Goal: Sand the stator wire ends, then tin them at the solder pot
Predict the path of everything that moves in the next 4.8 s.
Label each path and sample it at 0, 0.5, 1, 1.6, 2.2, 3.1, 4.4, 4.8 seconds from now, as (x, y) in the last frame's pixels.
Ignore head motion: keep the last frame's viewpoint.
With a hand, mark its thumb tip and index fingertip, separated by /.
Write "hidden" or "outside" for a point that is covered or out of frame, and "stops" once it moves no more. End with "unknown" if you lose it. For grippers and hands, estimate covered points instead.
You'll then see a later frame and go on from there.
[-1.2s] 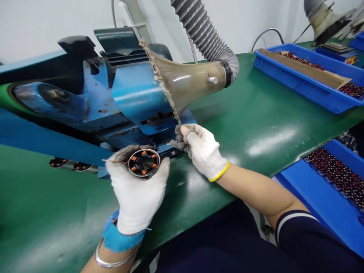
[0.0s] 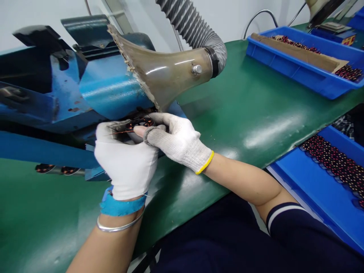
copper-wound stator: (141, 126) (133, 134) (132, 129) (126, 131) (125, 159) (130, 148) (143, 122) (147, 136)
left hand: (157, 131)/(131, 127) (153, 135)/(128, 130) (148, 130)/(123, 131) (148, 132)/(117, 135) (139, 157)/(127, 153) (138, 146)/(135, 139) (164, 116)/(151, 118) (168, 134)/(152, 127)
right hand: (112, 138)/(134, 124) (114, 146)/(132, 126) (116, 136)/(132, 125) (113, 146)/(129, 128) (132, 202)/(129, 151) (128, 175)/(139, 139) (134, 119)/(149, 120) (140, 136)/(156, 126)

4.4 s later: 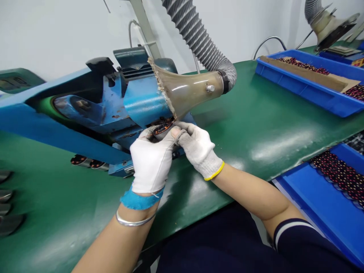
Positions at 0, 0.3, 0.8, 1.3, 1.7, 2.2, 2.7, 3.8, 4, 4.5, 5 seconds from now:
copper-wound stator: (163, 129) (165, 141) (141, 196) outside stops
copper-wound stator: (79, 160) (79, 160) (79, 160) (79, 160) (77, 161) (112, 179) (157, 135) (151, 146) (159, 142) (152, 137) (155, 134)
left hand: (180, 125)/(168, 126) (181, 140)/(168, 133) (156, 195)/(140, 183) (56, 217)/(22, 250) (103, 161)/(86, 154) (141, 178)/(118, 172) (171, 137)/(154, 135) (172, 151)/(147, 133) (171, 151)/(153, 136) (166, 142)/(154, 132) (165, 135)/(154, 130)
right hand: (157, 126)/(167, 127) (160, 140)/(172, 133) (167, 138)/(171, 144) (160, 153)/(168, 157) (158, 160)/(168, 161) (137, 201)/(140, 164) (140, 149)/(154, 130) (151, 161)/(161, 139) (153, 150)/(164, 134) (140, 148)/(152, 131) unknown

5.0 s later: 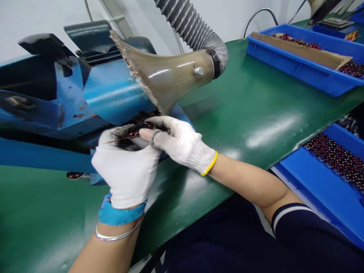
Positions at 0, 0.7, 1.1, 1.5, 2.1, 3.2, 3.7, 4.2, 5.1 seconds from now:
copper-wound stator: (138, 132) (144, 151) (134, 159) (155, 157) (140, 139) (143, 162) outside outside hidden
copper-wound stator: (76, 175) (76, 175) (76, 175) (76, 175) (76, 175) (76, 175) (76, 175) (66, 174) (134, 154)
left hand: (151, 133)/(138, 128) (161, 148)/(133, 141) (158, 153)/(123, 153) (169, 157)/(146, 146) (161, 136)/(122, 138) (158, 159)/(126, 156) (61, 227)/(2, 239) (99, 165)/(80, 165) (156, 159)/(136, 141)

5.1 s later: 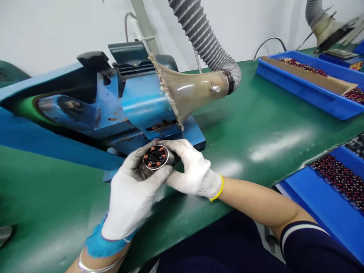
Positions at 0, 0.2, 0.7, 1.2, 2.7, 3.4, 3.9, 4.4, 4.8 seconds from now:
copper-wound stator: (158, 159) (160, 162) (158, 152) (163, 137) (150, 159) (157, 151) (156, 136) (157, 135) (163, 164)
left hand: (168, 164)/(152, 145) (173, 165)/(155, 150) (174, 148)/(148, 143) (175, 135)/(154, 132) (170, 156)/(142, 151) (173, 156)/(156, 140) (170, 141)/(156, 136) (173, 141)/(158, 137) (181, 161)/(157, 153)
right hand: (158, 177)/(154, 144) (160, 158)/(156, 152) (143, 180)/(155, 145) (140, 156)/(151, 139) (160, 145)/(174, 144) (146, 166)/(157, 144) (151, 143)/(153, 136) (154, 144)/(158, 137) (164, 153)/(167, 155)

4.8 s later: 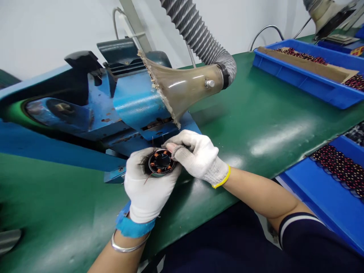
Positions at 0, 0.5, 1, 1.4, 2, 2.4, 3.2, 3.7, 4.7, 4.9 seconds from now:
copper-wound stator: (162, 162) (154, 147) (150, 134) (150, 171) outside outside hidden hidden hidden hidden
copper-wound stator: hidden hidden hidden hidden (89, 159) (83, 158) (155, 153) (157, 138) (147, 161) (152, 161)
left hand: (179, 159)/(154, 152) (171, 151)/(150, 144) (162, 138)/(147, 140) (167, 174)/(139, 166) (89, 188)/(48, 191) (103, 156)/(84, 152) (171, 148)/(147, 150) (173, 135)/(152, 135) (155, 184)/(156, 146) (160, 188)/(159, 151)
right hand: (161, 151)/(164, 154) (137, 167)/(151, 143) (141, 142)/(150, 139) (142, 200)/(148, 161) (152, 184)/(150, 168) (156, 179)/(156, 168) (144, 184)/(150, 141) (144, 155)/(151, 135) (150, 195)/(144, 151) (151, 183)/(145, 154)

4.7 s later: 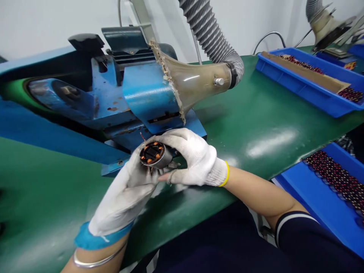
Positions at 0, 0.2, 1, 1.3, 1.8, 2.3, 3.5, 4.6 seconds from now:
copper-wound stator: (155, 155) (160, 155) (156, 160) (163, 162) (165, 146) (165, 133) (160, 160) (175, 132)
left hand: (163, 178)/(161, 140) (167, 182)/(164, 146) (173, 158)/(151, 152) (176, 158)/(155, 157) (178, 154)/(157, 135) (174, 136)/(155, 127) (175, 156)/(150, 149) (176, 139)/(162, 129)
right hand: (153, 189)/(148, 144) (155, 178)/(149, 148) (165, 144)/(172, 143) (157, 147)/(168, 141) (148, 165)/(157, 142) (160, 138)/(155, 126) (181, 120)/(191, 130) (151, 143)/(162, 123)

